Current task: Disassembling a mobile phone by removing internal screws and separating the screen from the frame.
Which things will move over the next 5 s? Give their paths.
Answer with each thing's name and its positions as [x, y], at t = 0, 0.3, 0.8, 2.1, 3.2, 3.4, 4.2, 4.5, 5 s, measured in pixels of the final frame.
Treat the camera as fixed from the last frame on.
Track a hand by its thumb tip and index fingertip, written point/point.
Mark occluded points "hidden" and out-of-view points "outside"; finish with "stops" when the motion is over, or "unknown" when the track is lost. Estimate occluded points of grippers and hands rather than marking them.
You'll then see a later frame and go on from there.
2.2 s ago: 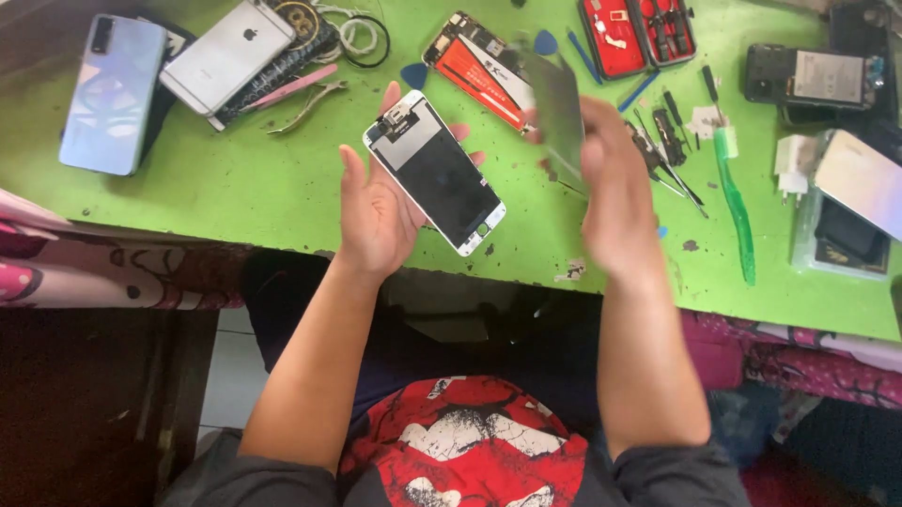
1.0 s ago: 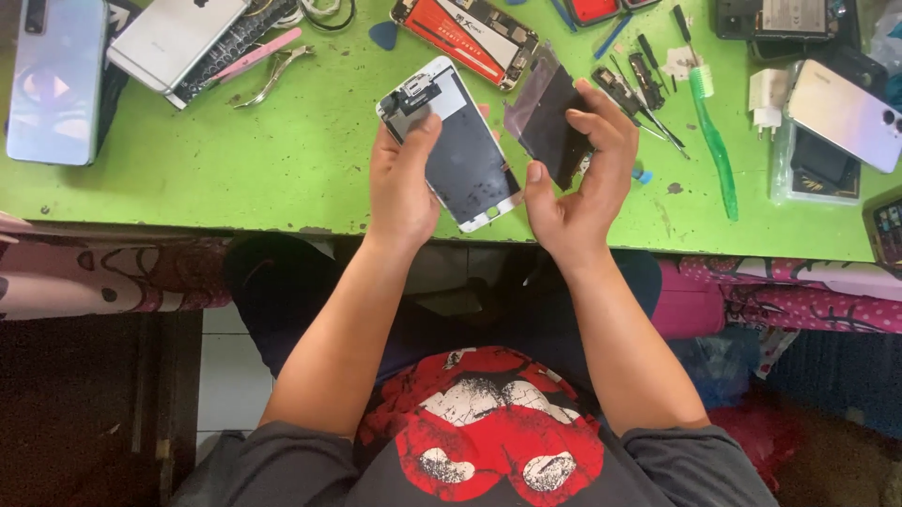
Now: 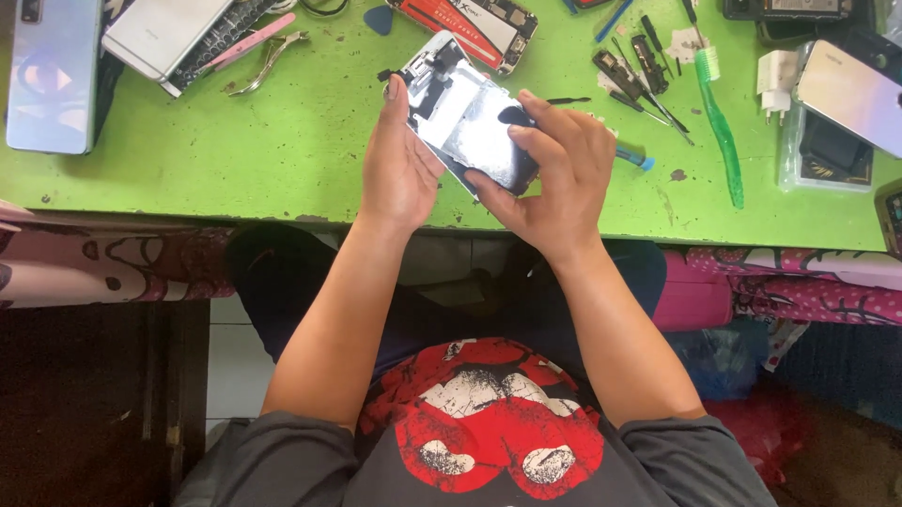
thin metal screen backplate: [479, 130] [461, 121] [471, 118] [456, 124] [458, 126] [460, 124] [448, 111] [447, 114] [447, 102]
left hand: [396, 85]/[434, 68] [383, 89]/[379, 87] [376, 84]/[432, 60] [341, 91]/[443, 68] [427, 121]/[438, 103] [426, 105]/[437, 82] [435, 100]/[427, 56] [440, 105]/[410, 47] [418, 100]/[382, 50]
right hand: [468, 172]/[512, 131] [570, 151]/[549, 115] [523, 109]/[511, 104] [507, 113]/[500, 108] [501, 107]/[503, 88] [547, 106]/[530, 88] [522, 163]/[509, 116] [521, 161]/[512, 115] [468, 177]/[514, 87]

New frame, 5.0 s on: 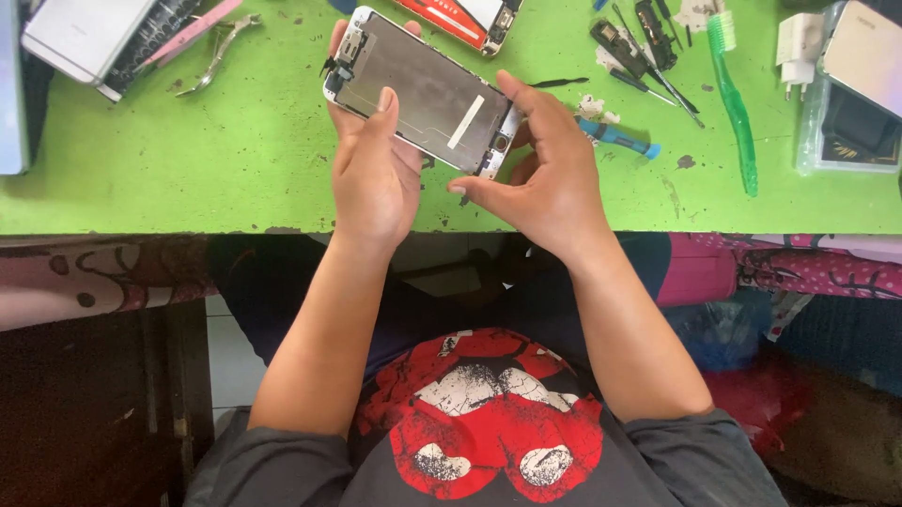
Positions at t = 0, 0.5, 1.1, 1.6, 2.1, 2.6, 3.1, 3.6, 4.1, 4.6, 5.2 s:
white phone screen assembly: [423, 94] [462, 146] stops
thin metal screen backplate: [424, 96] [462, 146] stops
left hand: [389, 96]/[345, 38] [432, 211]/[427, 88] [445, 177]/[447, 89] [451, 174]/[439, 90] [459, 177]/[388, 90] [456, 178]/[392, 118] [439, 153]/[391, 123] [437, 140]/[402, 122] [449, 180]/[399, 125] [438, 191]/[388, 128] [440, 200]/[373, 125]
right hand: [452, 183]/[499, 77] [491, 200]/[515, 111] [501, 186]/[527, 106] [500, 184]/[533, 119] [503, 179]/[525, 111] [505, 177]/[524, 110] [504, 176]/[525, 110] [505, 177]/[531, 110] [508, 176]/[532, 103] [508, 172]/[527, 105] [509, 169]/[533, 96]

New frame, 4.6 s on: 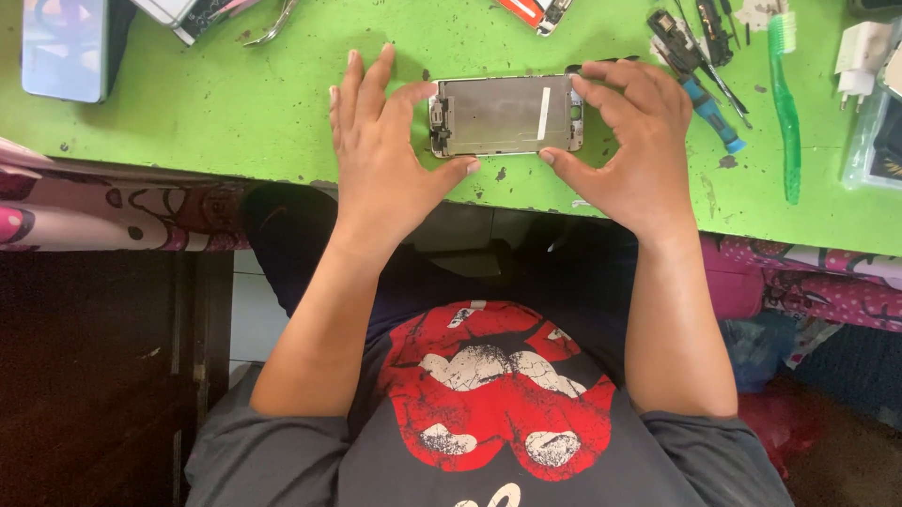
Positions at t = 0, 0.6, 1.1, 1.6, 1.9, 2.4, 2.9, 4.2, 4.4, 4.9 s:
left hand: [474, 162]/[434, 94] [477, 167]/[421, 89] [480, 161]/[429, 93] [460, 161]/[467, 118] [454, 150]/[462, 124] [453, 148]/[460, 111] [564, 180]/[530, 116] [554, 178]/[526, 110] [532, 148]/[517, 88] [454, 161]/[450, 12]
right hand: [544, 151]/[571, 85] [545, 148]/[579, 75] [540, 147]/[565, 87] [562, 146]/[563, 100] [575, 151]/[563, 98] [604, 151]/[576, 95] [611, 135]/[574, 97] [552, 119]/[580, 62] [547, 128]/[568, 70] [540, 126]/[553, 75]

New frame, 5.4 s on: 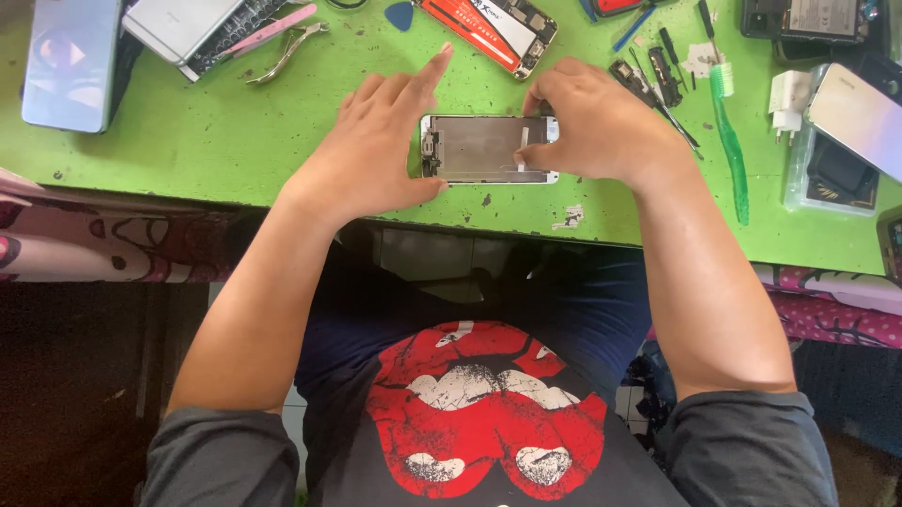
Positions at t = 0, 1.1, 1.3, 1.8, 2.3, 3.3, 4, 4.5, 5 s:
white phone screen assembly: [489, 149] [509, 152] [509, 158] [507, 161] [519, 158] [519, 149] [495, 101] [473, 86] [467, 87]
thin metal screen backplate: [489, 149] [514, 157] [512, 159] [510, 164] [519, 161] [520, 152] [495, 103] [473, 86] [467, 87]
left hand: [441, 188]/[443, 48] [483, 160]/[466, 123] [484, 160]/[479, 143] [484, 152]/[488, 147] [507, 165]/[468, 87] [500, 157]/[444, 64] [495, 134]/[499, 108] [477, 106]/[475, 85] [471, 105]/[463, 72]
right hand: [525, 161]/[532, 120] [543, 180]/[545, 163] [536, 187]/[545, 169] [532, 194]/[544, 169] [536, 190]/[551, 166] [538, 182]/[550, 158] [515, 163]/[549, 125] unknown

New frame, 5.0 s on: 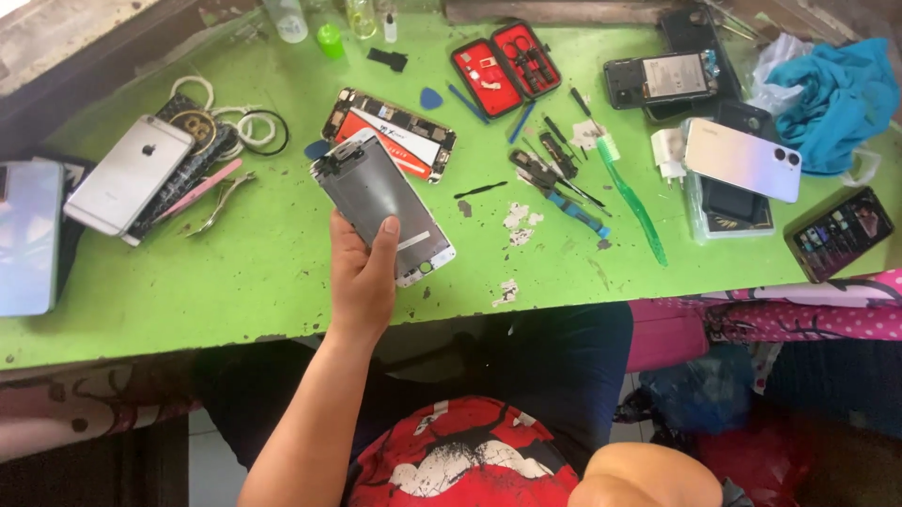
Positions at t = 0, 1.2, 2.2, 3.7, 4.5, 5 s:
white phone screen assembly: [382, 207] [404, 219] [374, 219] [371, 73] [370, 80] [377, 79]
thin metal screen backplate: [382, 207] [404, 219] [374, 219] [371, 73] [370, 80] [377, 79]
blue precision screwdriver: [572, 210] [572, 210] [579, 216] [472, 188] [459, 193] [459, 193]
left hand: [388, 222]/[377, 195] [423, 240]/[415, 210] [399, 228]/[373, 195] [391, 77]/[296, 24] [378, 76]/[300, 35] [377, 82]/[308, 36]
right hand: [604, 500]/[621, 506] [455, 247]/[458, 258] [572, 220]/[586, 216] [492, 196]/[470, 179] [507, 62]/[502, 73] [470, 72]/[486, 66]

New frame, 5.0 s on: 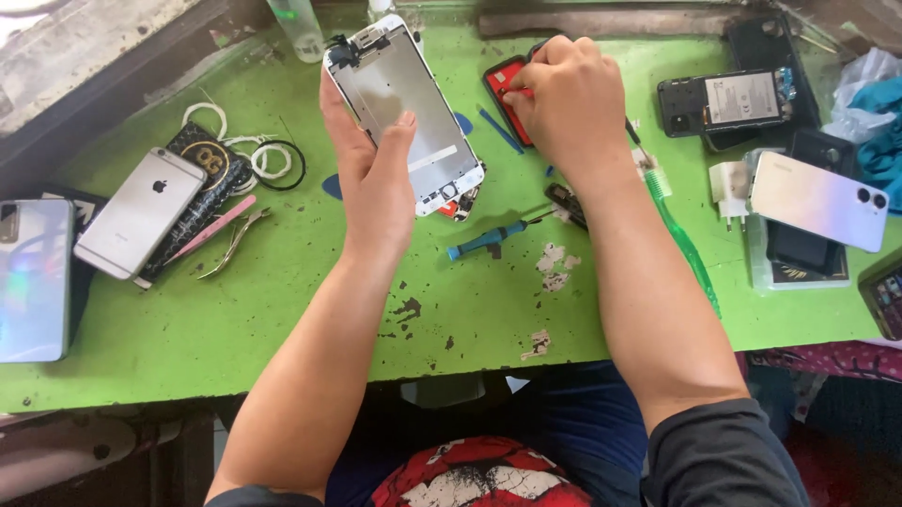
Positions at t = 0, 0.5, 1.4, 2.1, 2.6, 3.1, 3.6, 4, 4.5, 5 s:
white phone screen assembly: [403, 115] [400, 107] [419, 90] [433, 90] [439, 106] [433, 96] [431, 89] [449, 99] [444, 93] [441, 91]
thin metal screen backplate: [403, 115] [400, 107] [419, 90] [433, 90] [439, 106] [433, 96] [431, 89] [449, 99] [444, 93] [441, 91]
small home button part: hidden hidden [473, 163] [480, 164] [487, 164] [480, 160] [477, 146] [486, 152] stops
left hand: [404, 121]/[328, 68] [400, 124]/[320, 70] [436, 161]/[344, 65] [466, 189]/[372, 74] [464, 186]/[369, 87] [466, 182]/[369, 76] [467, 169]/[359, 70] [474, 172]/[386, 85] [475, 172]/[385, 78] [473, 170]/[379, 68]
right hand: [506, 93]/[525, 86] [543, 81]/[535, 84] [483, 173]/[483, 170] [491, 161]/[491, 172] [497, 172]/[498, 175] [491, 170]/[493, 167] [491, 152]/[497, 159] [499, 147]/[506, 165] stops

